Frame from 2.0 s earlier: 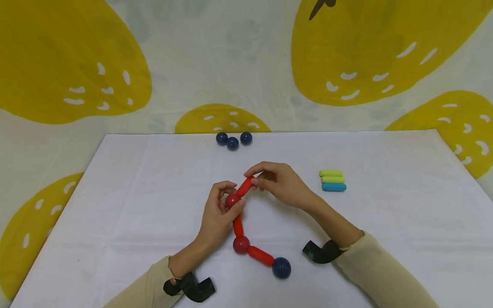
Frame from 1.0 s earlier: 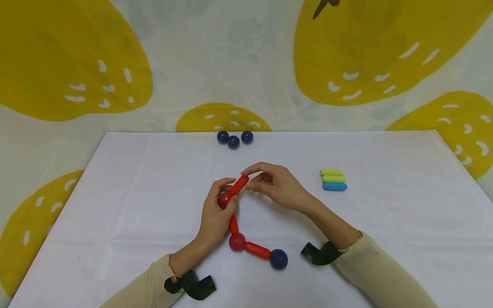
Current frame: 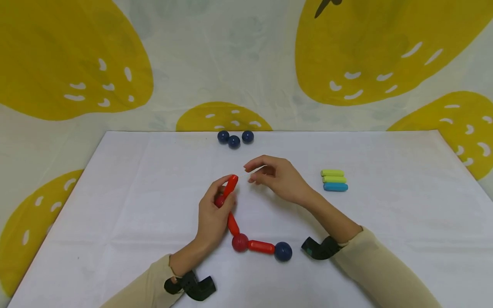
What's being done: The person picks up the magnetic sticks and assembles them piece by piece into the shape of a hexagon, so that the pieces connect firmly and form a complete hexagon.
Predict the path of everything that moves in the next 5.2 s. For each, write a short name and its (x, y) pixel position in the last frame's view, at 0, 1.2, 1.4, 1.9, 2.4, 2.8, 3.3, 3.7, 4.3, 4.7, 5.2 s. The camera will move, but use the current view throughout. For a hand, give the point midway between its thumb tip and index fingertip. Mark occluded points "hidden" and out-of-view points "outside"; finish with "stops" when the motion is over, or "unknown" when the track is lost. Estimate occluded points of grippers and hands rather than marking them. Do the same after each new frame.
magnetic stick and ball chain: (233, 225) (234, 223) (234, 224) (235, 225) (234, 226) (234, 226) (235, 226) (235, 226) (236, 239) (234, 236) (237, 230)
dark blue magnetic ball: (248, 137) (248, 137) (248, 142) (253, 148) (252, 160) (252, 170) (251, 175) (250, 176) (246, 185) (242, 183) (230, 176)
right hand: (256, 174) (251, 141) (252, 143) (256, 146) (256, 158) (257, 169) (256, 174) (255, 175) (253, 184) (271, 175) (317, 163)

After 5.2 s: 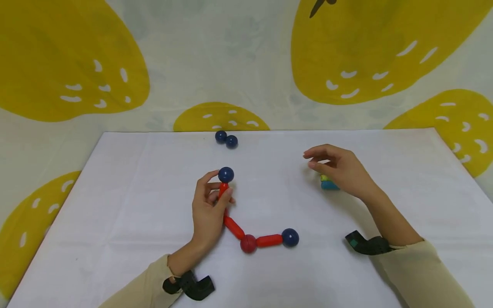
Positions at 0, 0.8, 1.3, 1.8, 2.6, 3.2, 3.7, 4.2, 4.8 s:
magnetic stick and ball chain: (234, 228) (232, 228) (232, 229) (233, 233) (233, 233) (232, 233) (232, 233) (236, 236) (233, 240)
dark blue magnetic ball: (226, 175) (227, 176) (233, 178) (235, 181) (237, 182) (237, 182) (237, 182) (241, 183) (232, 187)
yellow-green magnetic stick: (329, 171) (329, 171) (329, 171) (326, 163) (284, 182) (260, 180) (256, 181) (258, 178) (250, 179)
left hand: (229, 181) (230, 182) (235, 184) (237, 187) (238, 187) (239, 187) stops
right hand: (313, 160) (336, 166) (336, 167) (332, 159) (290, 179) (267, 178) (263, 178) (264, 175) (256, 175)

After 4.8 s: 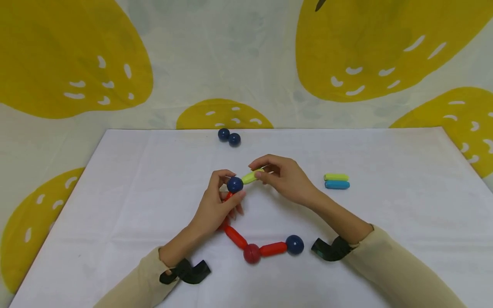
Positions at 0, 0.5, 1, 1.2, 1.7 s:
dark blue magnetic ball: (235, 185) (223, 190) (214, 189) (207, 187) (205, 188)
yellow-green magnetic stick: (253, 176) (241, 179) (229, 174) (219, 170) (217, 171)
left hand: (245, 185) (243, 185) (231, 179) (223, 176) (220, 176)
right hand: (259, 173) (246, 175) (253, 170) (255, 169) (264, 161)

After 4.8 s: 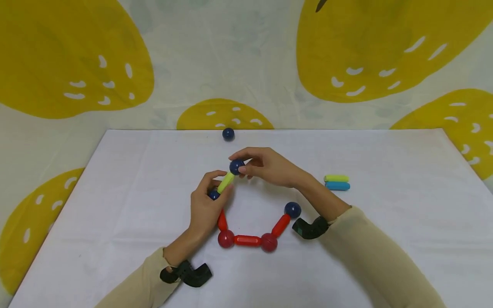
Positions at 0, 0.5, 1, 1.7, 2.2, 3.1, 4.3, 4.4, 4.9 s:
magnetic stick and ball chain: (247, 240) (252, 249) stops
dark blue magnetic ball: (236, 167) (239, 176) (241, 179) (244, 180) (243, 180) (243, 181) (239, 177) stops
yellow-green magnetic stick: (226, 182) (228, 191) (229, 194) (231, 194) (230, 194) (230, 195) (228, 192) stops
light blue magnetic stick: (337, 186) (337, 186) (337, 186) (337, 186) (337, 186) (339, 187) (284, 175) (277, 174) (259, 172)
left hand: (234, 180) (240, 182) (243, 185) (244, 186) (245, 186) (245, 186) (241, 183) stops
right hand: (240, 166) (250, 175) (302, 172) (351, 183) (353, 190) (350, 191) (291, 179) (283, 177) (264, 175)

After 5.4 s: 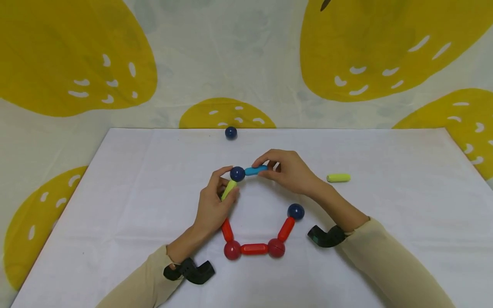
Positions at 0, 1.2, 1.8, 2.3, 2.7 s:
dark blue magnetic ball: (237, 174) (223, 180) stops
yellow-green magnetic stick: (229, 190) (220, 195) (219, 198) (218, 204) (218, 204)
light blue magnetic stick: (257, 170) (242, 175) stops
right hand: (261, 172) (248, 177) (247, 178) (247, 150) (240, 139)

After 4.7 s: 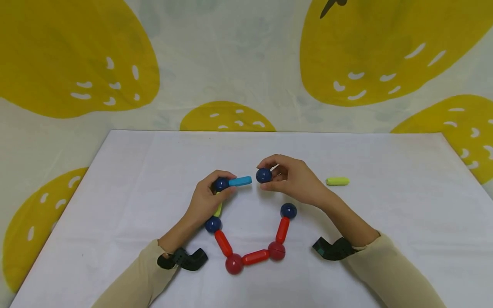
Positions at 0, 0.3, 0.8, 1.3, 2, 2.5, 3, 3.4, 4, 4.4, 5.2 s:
yellow-green magnetic stick: (337, 181) (337, 181) (337, 181) (337, 181) (337, 181) (337, 181) (337, 181) (337, 181) (339, 181) (338, 180) (305, 181)
right hand: (266, 180) (265, 183) (263, 182) (262, 183) (263, 184) (267, 184) (318, 178) (348, 182) (344, 183) (341, 181) (308, 180)

